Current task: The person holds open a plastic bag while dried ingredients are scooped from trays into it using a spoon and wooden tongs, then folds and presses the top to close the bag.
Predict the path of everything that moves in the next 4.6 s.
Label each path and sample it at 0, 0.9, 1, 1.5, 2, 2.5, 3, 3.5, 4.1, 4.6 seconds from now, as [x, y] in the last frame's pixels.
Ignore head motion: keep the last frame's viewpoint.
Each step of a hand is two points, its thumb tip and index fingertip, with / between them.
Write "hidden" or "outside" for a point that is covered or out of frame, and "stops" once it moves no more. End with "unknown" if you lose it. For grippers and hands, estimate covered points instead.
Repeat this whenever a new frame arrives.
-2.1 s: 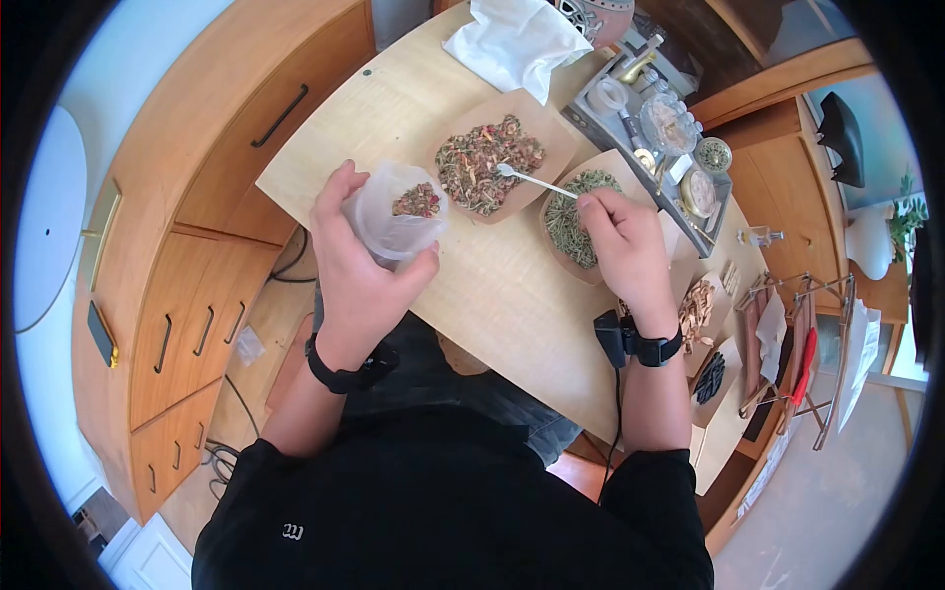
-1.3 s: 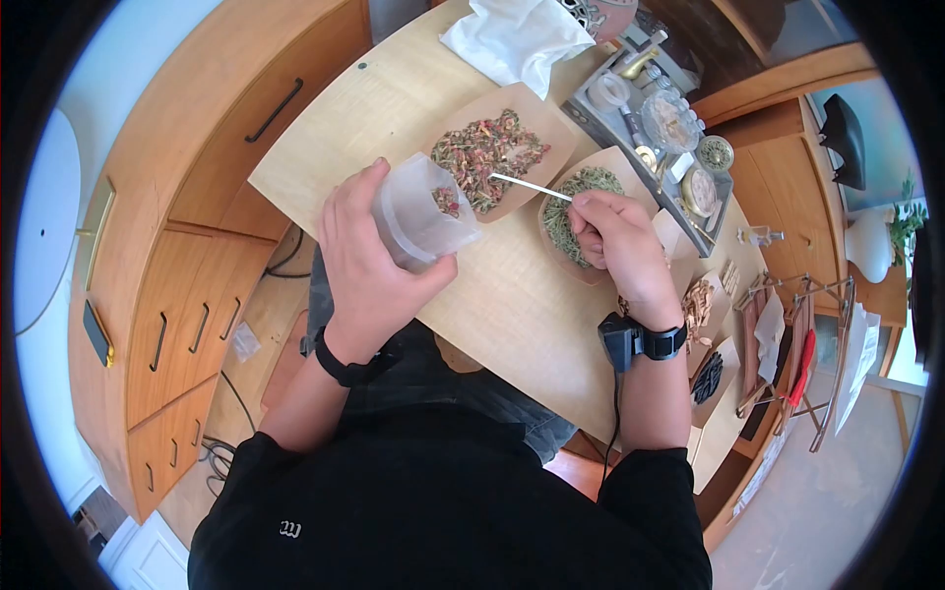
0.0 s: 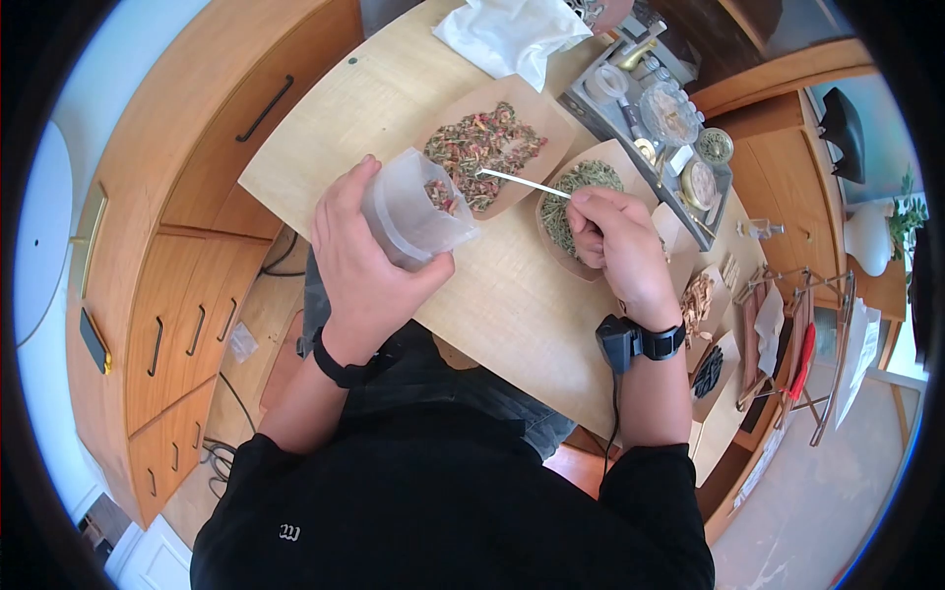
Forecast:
translucent bag of mixed red-brown herbs: [418, 211] [394, 274] [406, 258] [430, 29] [460, 38] stops
long white plastic spoon: [529, 181] [563, 287] [589, 297] [644, 278] [655, 355] [675, 357] [651, 313] stops
left hand: [430, 244]/[375, 158] [454, 290]/[270, 204] [466, 284]/[288, 184] [476, 58]/outside [451, 30]/outside [386, 205]/[392, 177] [512, 365]/[535, 320] [542, 576]/[685, 349] unknown
right hand: [576, 194]/[579, 230] [636, 349]/[636, 349] [657, 365]/[654, 364] [679, 337]/[650, 355] [667, 403]/[641, 415] [663, 405]/[642, 402] [643, 363]/[628, 345] outside/[782, 546] unknown

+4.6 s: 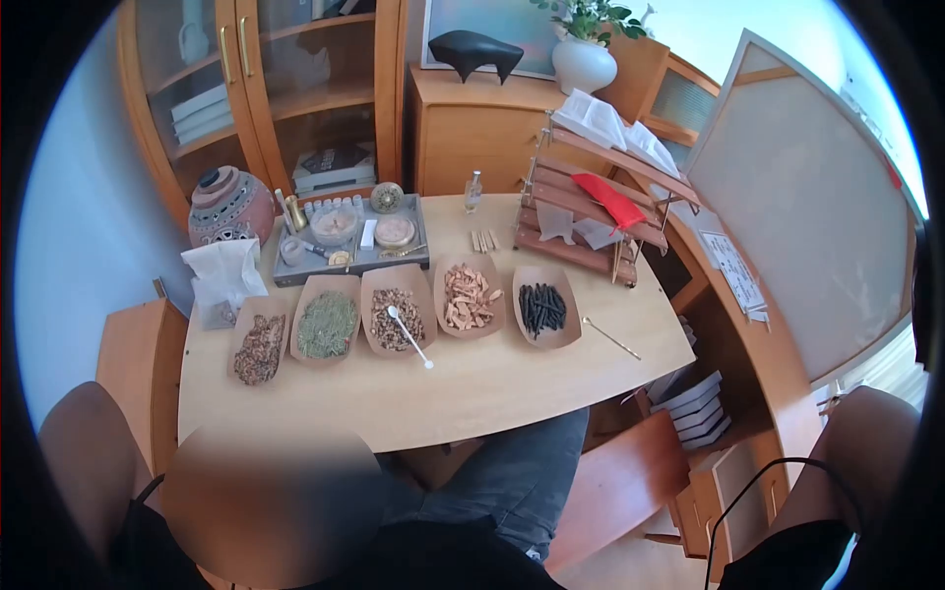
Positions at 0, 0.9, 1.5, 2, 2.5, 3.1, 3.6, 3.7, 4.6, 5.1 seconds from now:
long white plastic spoon: [411, 338] [411, 338] [411, 338] [411, 338] [411, 338] [411, 338] [411, 338] [411, 338] [409, 327] [373, 292]
translucent bag for green herbs: hidden [586, 115] [584, 119] [582, 133] [418, 246] [338, 420] [354, 402] [342, 417] [306, 393] [310, 394]

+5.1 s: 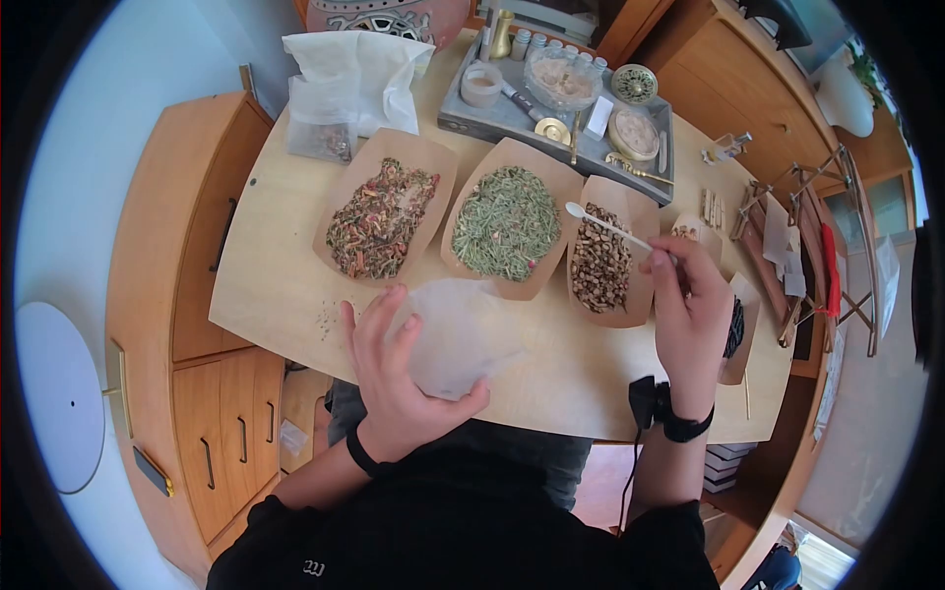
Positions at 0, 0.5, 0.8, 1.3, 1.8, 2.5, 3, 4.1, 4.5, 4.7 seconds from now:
long white plastic spoon: [614, 230] [574, 233] [575, 228] [547, 287] [557, 237] [536, 278] [563, 232] [557, 250] [563, 238] [539, 289]
translucent bag for green herbs: [455, 336] [456, 329] [458, 328] [454, 318] [457, 318] [449, 314] stops
left hand: [475, 373]/[420, 313] [483, 373]/[431, 320] [491, 376]/[421, 320] [493, 371]/[410, 298] [488, 368]/[415, 298] [482, 363]/[391, 288] [482, 364]/[400, 291] [480, 363]/[399, 291] unknown
right hand: [660, 253]/[658, 244] [608, 229]/[596, 228] [615, 225]/[601, 223] [609, 269]/[593, 262] [593, 237]/[582, 236] [592, 266]/[576, 261] [594, 233]/[581, 230] [591, 246]/[578, 247] [606, 240]/[590, 238] [598, 272]/[580, 265]

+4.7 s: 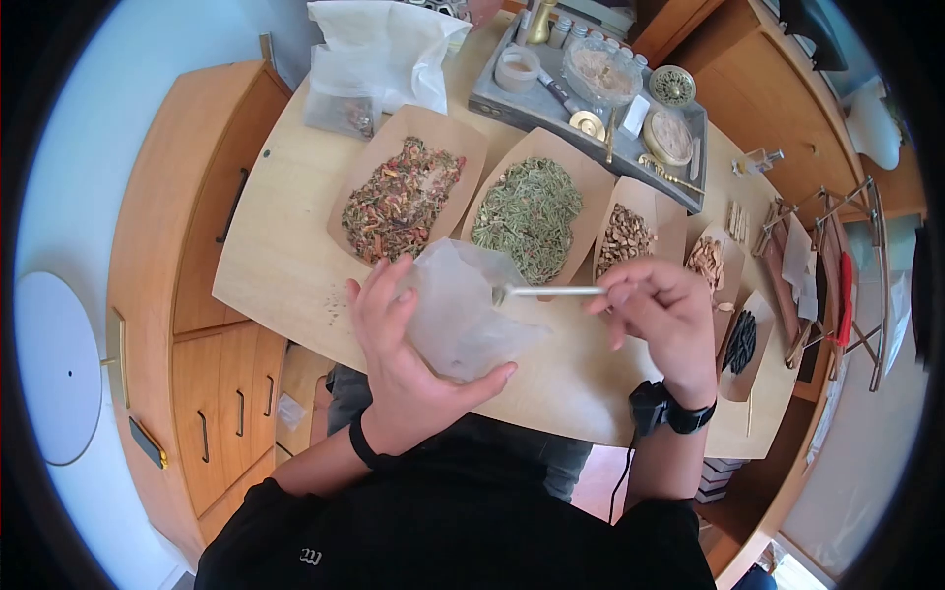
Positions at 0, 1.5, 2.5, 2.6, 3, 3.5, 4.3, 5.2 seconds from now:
long white plastic spoon: [564, 291] [580, 249] [587, 265] [583, 264] [589, 260] [603, 268] [588, 261] [619, 234]
left hand: [494, 360]/[412, 282] [496, 362]/[422, 287] [501, 362]/[430, 290] [501, 362]/[431, 291] [496, 360]/[421, 286] [494, 364]/[412, 303] [486, 362]/[392, 319] [486, 360]/[406, 323]
right hand: [626, 279]/[608, 270] [618, 256]/[605, 253] [622, 267]/[610, 264] [616, 265]/[603, 263] [631, 265]/[616, 260] [642, 283]/[631, 265] [605, 273]/[604, 266] [652, 246]/[644, 240]

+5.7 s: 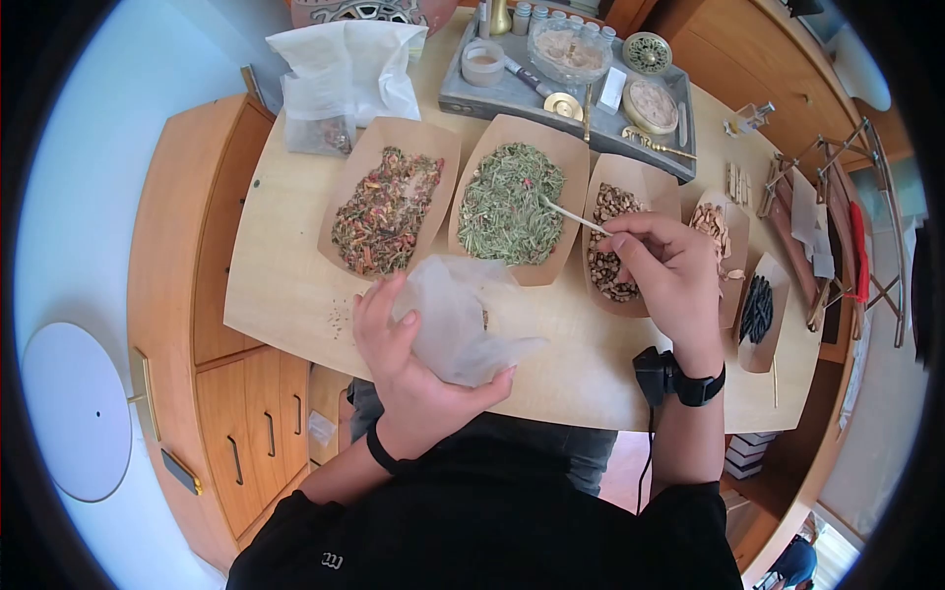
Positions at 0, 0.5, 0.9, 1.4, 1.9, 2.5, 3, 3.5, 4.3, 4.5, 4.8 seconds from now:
long white plastic spoon: [583, 221] [567, 232] [570, 231] [600, 234] [569, 237] [576, 214] [566, 236] [579, 243] [569, 234] [548, 248] [582, 226]
right hand: [620, 238]/[607, 226] [604, 241]/[587, 235] [612, 237]/[595, 231] [636, 238]/[624, 229] [608, 239]/[591, 235] [618, 229]/[603, 217] [604, 241]/[587, 237] [627, 252]/[611, 238] [622, 255]/[602, 236] [599, 269]/[579, 253] [627, 249]/[612, 232]

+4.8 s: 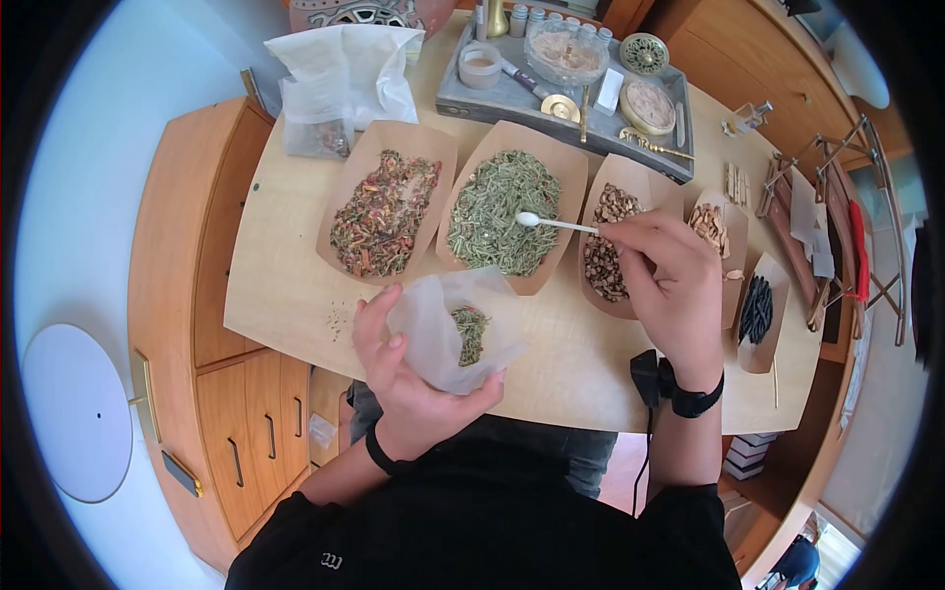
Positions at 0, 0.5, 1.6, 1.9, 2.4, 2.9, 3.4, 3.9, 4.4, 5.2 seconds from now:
long white plastic spoon: [579, 227] [580, 218] [554, 279] [597, 236] [565, 237] [596, 238] [556, 245] [564, 231] [601, 213] [551, 267]
left hand: [490, 367]/[403, 335] [492, 367]/[407, 325] [491, 361]/[407, 311] [488, 357]/[411, 310] unknown
right hand: [624, 250]/[609, 233] [626, 237]/[613, 221] [605, 267]/[587, 261] [637, 241]/[623, 231] [604, 237]/[588, 233] [633, 248]/[619, 240] [590, 244]/[576, 236] [607, 228]/[592, 222] [638, 222]/[621, 208] [605, 258]/[583, 251]

